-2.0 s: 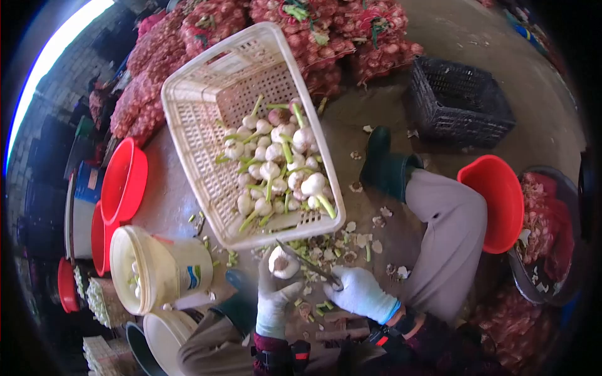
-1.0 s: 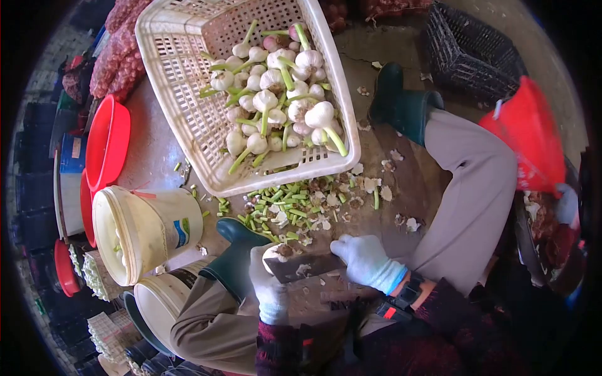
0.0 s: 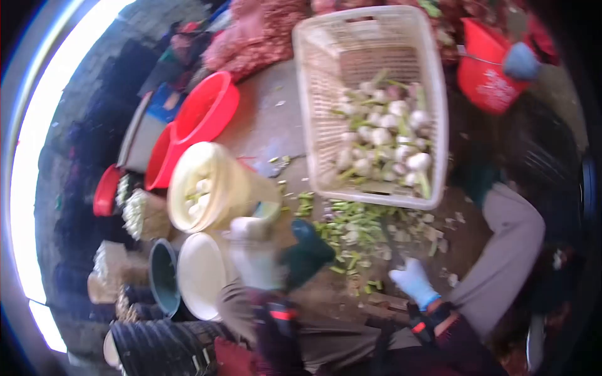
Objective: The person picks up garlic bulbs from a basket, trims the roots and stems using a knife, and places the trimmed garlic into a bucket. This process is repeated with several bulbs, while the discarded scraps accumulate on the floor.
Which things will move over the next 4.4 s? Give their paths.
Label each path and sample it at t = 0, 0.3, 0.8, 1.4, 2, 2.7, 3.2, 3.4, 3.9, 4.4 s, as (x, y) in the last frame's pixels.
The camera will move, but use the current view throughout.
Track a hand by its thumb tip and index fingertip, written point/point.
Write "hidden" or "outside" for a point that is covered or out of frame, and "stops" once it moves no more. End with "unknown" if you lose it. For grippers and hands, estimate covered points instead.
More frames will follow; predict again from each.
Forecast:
knife: (393, 248) (401, 239) (387, 253) (368, 270) (389, 247) (384, 243) (389, 242) (391, 242) (398, 242) (370, 272)
garlic bulb: (362, 166) (362, 166) (364, 159) (357, 246) (350, 241) (217, 194) hidden hidden hidden hidden
garlic bulb: (344, 159) (344, 159) (344, 159) (344, 159) (344, 159) (344, 159) (349, 179) (351, 189) (356, 219) (349, 256)
left hand: (255, 230)/(249, 228) (327, 161)/(323, 152) (368, 169)/(363, 153) (359, 249)/(356, 241) (360, 249)/(345, 228) (240, 199)/(251, 189) unknown
right hand: (393, 272)/(395, 268) (399, 261)/(401, 260) (404, 255)/(407, 259) (391, 287)/(402, 273) (406, 269)/(407, 268) (391, 270)/(392, 262) unknown

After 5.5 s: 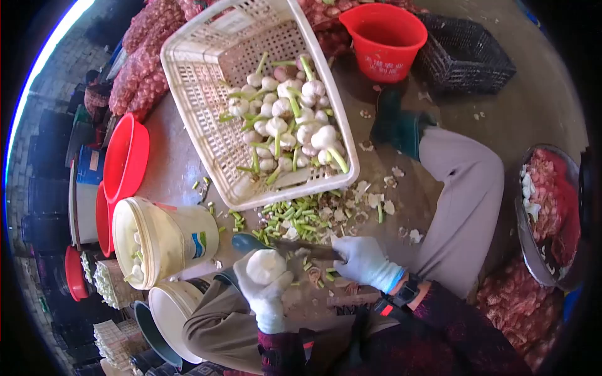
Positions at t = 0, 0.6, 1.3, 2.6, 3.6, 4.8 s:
knife: (309, 249) (331, 240) (324, 229) (336, 199) (313, 233) (299, 266)
garlic bulb: (266, 266) (267, 247) hidden hidden hidden hidden
garlic bulb: hidden hidden hidden (253, 150) (252, 271) (281, 257)
left hand: (287, 272)/(254, 254) (281, 258)/(266, 237) (152, 257)/(158, 240) (253, 155)/(251, 144) (277, 279)/(243, 255) (296, 265)/(273, 250)
right hand: (335, 260)/(339, 252) (339, 253)/(343, 251) (336, 253)/(340, 250) (340, 225)/(343, 222) (341, 249)/(340, 244) (334, 254)/(332, 252)

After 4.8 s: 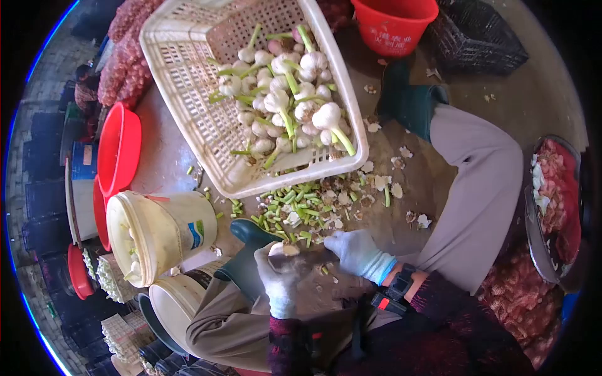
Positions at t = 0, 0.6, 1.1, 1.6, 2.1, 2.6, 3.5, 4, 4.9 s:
knife: (303, 259) (330, 211) (323, 212) (322, 214) (363, 178) (301, 262) (319, 214) (321, 222) (341, 198)
garlic bulb: (283, 254) (293, 258) (275, 230) (121, 272) hidden hidden hidden hidden hidden
garlic bulb: (276, 101) (276, 101) (276, 101) (276, 101) (270, 106) (272, 247) (269, 275) (276, 233) hidden
left hand: (300, 263)/(274, 245) (309, 260)/(282, 239) (288, 239)/(282, 226) (133, 242)/(134, 234) (275, 119)/(262, 102) (286, 255)/(271, 232) (285, 283)/(264, 254) (294, 247)/(282, 237) (265, 107)/(251, 99)
right hand: (341, 245)/(338, 243) (356, 229)/(357, 223) (340, 243)/(346, 242) (337, 247)/(342, 238) (354, 212)/(365, 216) (344, 262)/(348, 253) (351, 232)/(352, 225) (331, 242)/(335, 240) (347, 229)/(352, 226)

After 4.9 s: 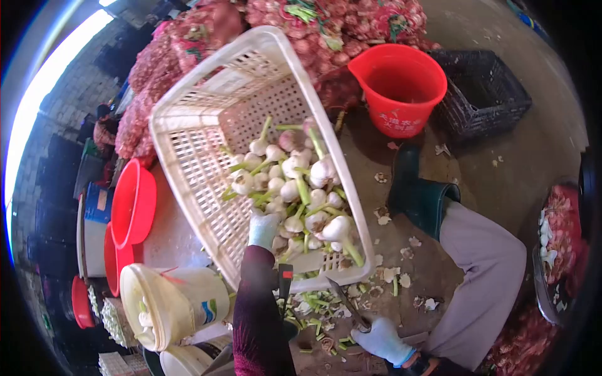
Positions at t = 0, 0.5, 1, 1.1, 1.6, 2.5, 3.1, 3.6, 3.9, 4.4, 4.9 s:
knife: (348, 304) (336, 314) (306, 372) (312, 364) (339, 323) (332, 321) (344, 299) (338, 318) (327, 361) (311, 365) (339, 313)
garlic bulb: hidden (257, 294) (281, 363) (284, 358) outside hidden hidden hidden hidden hidden hidden
garlic bulb: (291, 190) (291, 190) (291, 190) (291, 190) (291, 190) (291, 190) (290, 190) (243, 299) (292, 364) (292, 356) outside
left hand: (277, 211)/(264, 200) (269, 305)/(257, 279) (298, 370)/(278, 352) (298, 364)/(284, 350) outside/(279, 357) (181, 347)/(179, 339) (292, 200)/(284, 181) (243, 305)/(239, 286) outside/(287, 346) (297, 360)/(289, 344) outside/(268, 357)
right hand: (352, 332)/(357, 327) (347, 344)/(354, 340) (347, 369)/(346, 364) (349, 363)/(346, 357) (359, 334)/(357, 329) (345, 346)/(348, 339) (349, 329)/(354, 323) (348, 347)/(354, 343) (338, 371)/(344, 366) (350, 361)/(346, 355) (364, 329)/(365, 325)

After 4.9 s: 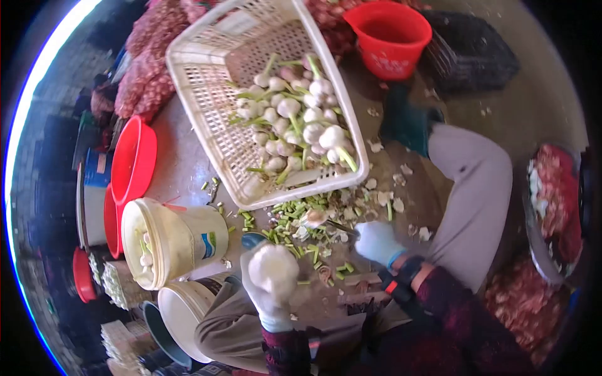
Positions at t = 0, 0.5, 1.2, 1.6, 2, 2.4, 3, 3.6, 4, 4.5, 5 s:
knife: (337, 226) (329, 240) (342, 210) (349, 197) (308, 263) (312, 266) (339, 217) (319, 230) (351, 201) (322, 206) (305, 268)
garlic bulb: (273, 267) (280, 237) hidden hidden hidden hidden hidden hidden hidden hidden hidden
garlic bulb: (289, 107) (289, 107) (289, 107) (280, 119) (283, 251) (286, 252) (267, 241) (123, 249) hidden hidden hidden
garlic bulb: hidden hidden hidden hidden hidden hidden hidden hidden hidden (266, 211) (275, 259)
left hand: (293, 274)/(268, 245) (287, 252)/(285, 234) (281, 117)/(274, 117) (286, 138)/(281, 122) (301, 269)/(280, 237) (302, 256)/(281, 244) (282, 252)/(272, 236) (155, 224)/(156, 210) (279, 148)/(271, 139) (271, 202)/(269, 191) (293, 265)/(273, 246)
right hand: (362, 242)/(362, 240) (338, 256)/(344, 254) (347, 238)/(350, 232) (352, 223)/(351, 218) (348, 263)/(349, 253) (346, 254)/(343, 251) (337, 246)/(341, 246) (335, 256)/(336, 247) (351, 234)/(355, 229) (334, 234)/(337, 231) (344, 268)/(347, 260)

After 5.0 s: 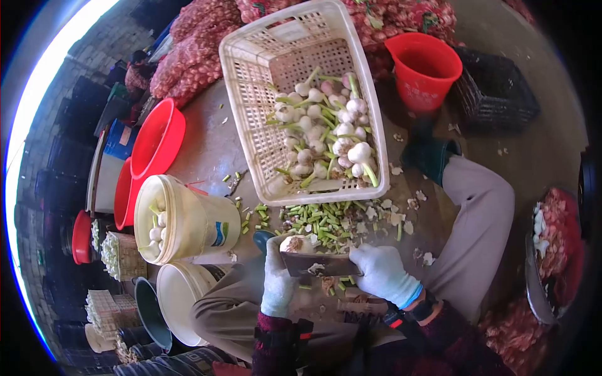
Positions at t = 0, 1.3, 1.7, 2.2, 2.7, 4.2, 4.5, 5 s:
knife: (318, 264) (330, 241) (335, 233) (353, 212) (315, 273) (339, 243) (371, 210) (373, 210)
garlic bulb: (296, 246) (276, 229) (155, 211) hidden hidden hidden hidden hidden
garlic bulb: hidden hidden hidden (298, 143) (293, 255) hidden hidden hidden
garlic bulb: (359, 152) (359, 152) (359, 152) (359, 152) (359, 152) (359, 152) (359, 152) (328, 182)
left hand: (310, 257)/(294, 237) (278, 232)/(278, 228) (236, 165)/(235, 156) (305, 151)/(301, 139) (307, 266)/(293, 244) (181, 222)/(178, 217) (337, 150)/(338, 154) (343, 190)/(328, 172)
right hand: (354, 270)/(358, 263) (343, 266)/(346, 263) (345, 256)/(347, 251) (357, 236)/(363, 238) (351, 276)/(353, 269) (347, 265)/(350, 258) (368, 235)/(370, 233) (381, 227)/(386, 225)

